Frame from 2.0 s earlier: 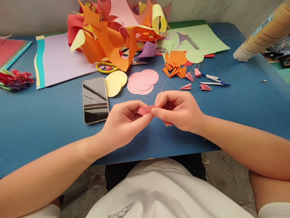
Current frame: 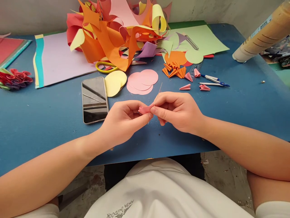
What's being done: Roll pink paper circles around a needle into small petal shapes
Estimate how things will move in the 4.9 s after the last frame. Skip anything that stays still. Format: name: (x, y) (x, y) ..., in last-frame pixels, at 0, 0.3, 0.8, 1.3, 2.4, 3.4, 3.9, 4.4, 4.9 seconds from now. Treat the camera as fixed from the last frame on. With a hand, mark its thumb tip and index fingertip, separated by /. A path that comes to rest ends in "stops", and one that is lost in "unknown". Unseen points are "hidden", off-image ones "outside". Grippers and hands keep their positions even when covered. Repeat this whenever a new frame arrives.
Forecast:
thin metal needle: (159, 91) (157, 96) (156, 98) hidden (159, 95) (155, 98) (157, 95) (158, 95) (159, 102)
left hand: (155, 117)/(149, 121) (155, 117)/(145, 124) (155, 118)/(146, 125) (151, 117)/(145, 123) (158, 120)/(150, 119) (155, 116)/(150, 122) (153, 113)/(149, 119) (155, 116)/(150, 120) (152, 116)/(148, 113)
right hand: (149, 113)/(152, 113) (147, 122)/(157, 116) (150, 114)/(146, 115) (146, 117)/(150, 117) (148, 115)/(153, 114) (149, 113)/(152, 117) (147, 109)/(153, 113) (150, 111)/(152, 114) (151, 113)/(156, 116)

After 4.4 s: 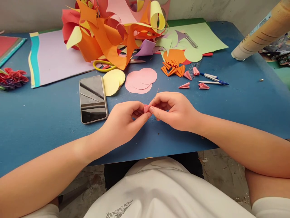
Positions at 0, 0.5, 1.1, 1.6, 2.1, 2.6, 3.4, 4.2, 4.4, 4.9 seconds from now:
rolled pink paper petal: (147, 108) (148, 109) (150, 105) (149, 106) (150, 109) (151, 110) (151, 107) (153, 110) (153, 111) (147, 111)
thin metal needle: (157, 94) (158, 101) (159, 92) (156, 93) (152, 99) (153, 100) (156, 96) (159, 100) (171, 93) (151, 93)
left hand: (153, 115)/(149, 119) (151, 115)/(147, 113) (149, 113)/(147, 111) (148, 114)/(145, 115) (147, 116)/(147, 119) (145, 116)/(148, 118) (147, 113)/(147, 117) (149, 114)/(147, 118) (149, 115)/(149, 116) (147, 115)/(148, 111)
right hand: (149, 110)/(151, 113) (150, 112)/(155, 115) (150, 109)/(150, 108) (147, 112)/(151, 110) (148, 115)/(149, 112) (146, 116)/(151, 115) (147, 114)/(154, 110) (161, 84)/(165, 90) (165, 71)/(170, 74) (151, 109)/(149, 111)

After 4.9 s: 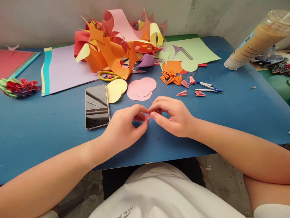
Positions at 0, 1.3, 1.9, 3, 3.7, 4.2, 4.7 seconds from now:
rolled pink paper petal: (148, 117) (170, 89) hidden hidden (177, 88) stops
thin metal needle: (151, 101) hidden (147, 71) hidden hidden (152, 101) (154, 102)
pink paper circle: (148, 84) (148, 84) (146, 85) (142, 93) (150, 110) stops
left hand: (147, 121)/(149, 117) (145, 118)/(146, 118) (147, 122)/(148, 125) (142, 118)/(148, 106) (145, 118)/(149, 120) (145, 123)/(146, 125) (148, 121)/(144, 127)
right hand: (151, 115)/(150, 117) (167, 89)/(169, 91) (147, 94)/(146, 82) (153, 96)/(151, 97) (156, 120)/(157, 121) (159, 117)/(158, 119) (158, 120)/(156, 124)

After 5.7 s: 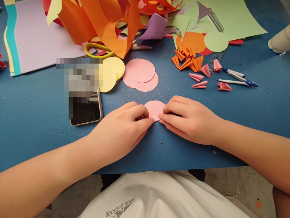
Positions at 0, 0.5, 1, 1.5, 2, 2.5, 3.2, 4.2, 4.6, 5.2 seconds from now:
pink paper circle: (154, 111) (154, 111) (154, 111) (155, 111) (156, 112) (161, 112) (156, 119) (154, 116) stops
left hand: (149, 124)/(152, 124) (147, 124)/(151, 123) (145, 124)/(154, 122) (147, 125)/(150, 123) (149, 129)/(137, 133) (147, 120)/(154, 125) (144, 122)/(148, 125) (148, 124)/(150, 122) (150, 123)/(145, 126) (150, 124)/(149, 123)
right hand: (162, 120)/(164, 121) (162, 118)/(165, 122) (162, 118)/(164, 122) (160, 128)/(161, 126) (167, 122)/(179, 129) (165, 124)/(165, 128) (163, 127)/(158, 129) (158, 122)/(159, 120) (160, 123)/(158, 121) (159, 124)/(153, 121)

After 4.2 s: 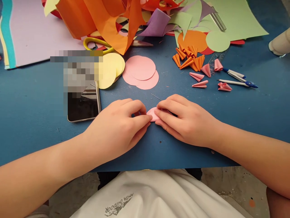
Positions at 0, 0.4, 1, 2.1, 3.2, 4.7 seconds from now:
thin metal needle: (157, 97) (157, 98) (157, 97) (156, 97) (153, 95) (163, 94)
left hand: (147, 122)/(149, 121) (149, 121)/(144, 124) (149, 122)/(148, 121) (148, 122)/(148, 121) (141, 130)/(146, 128) (148, 118)/(146, 122)
right hand: (158, 121)/(158, 119) (159, 121)/(157, 120) (159, 122)/(153, 120) (158, 121)/(155, 119) (159, 127)/(156, 122) (163, 115)/(160, 112)

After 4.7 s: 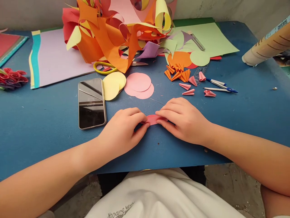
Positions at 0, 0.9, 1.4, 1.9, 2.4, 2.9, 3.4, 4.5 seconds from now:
pink paper circle: (153, 119) (157, 118) (156, 116) (156, 116) (154, 111) (154, 119) (158, 120) (154, 123)
left hand: (146, 122)/(145, 126) (158, 128)/(153, 116) (153, 120)/(150, 102) (156, 126)/(153, 120) (153, 123)/(141, 112) (155, 124)/(152, 113) (157, 128)/(163, 123) (160, 130)/(158, 122)
right hand: (158, 120)/(156, 117) (166, 116)/(160, 111) (163, 117)/(161, 108) (158, 125)/(156, 110) (157, 127)/(158, 96) (155, 131)/(152, 116) (159, 124)/(152, 130) (156, 123)/(156, 115)

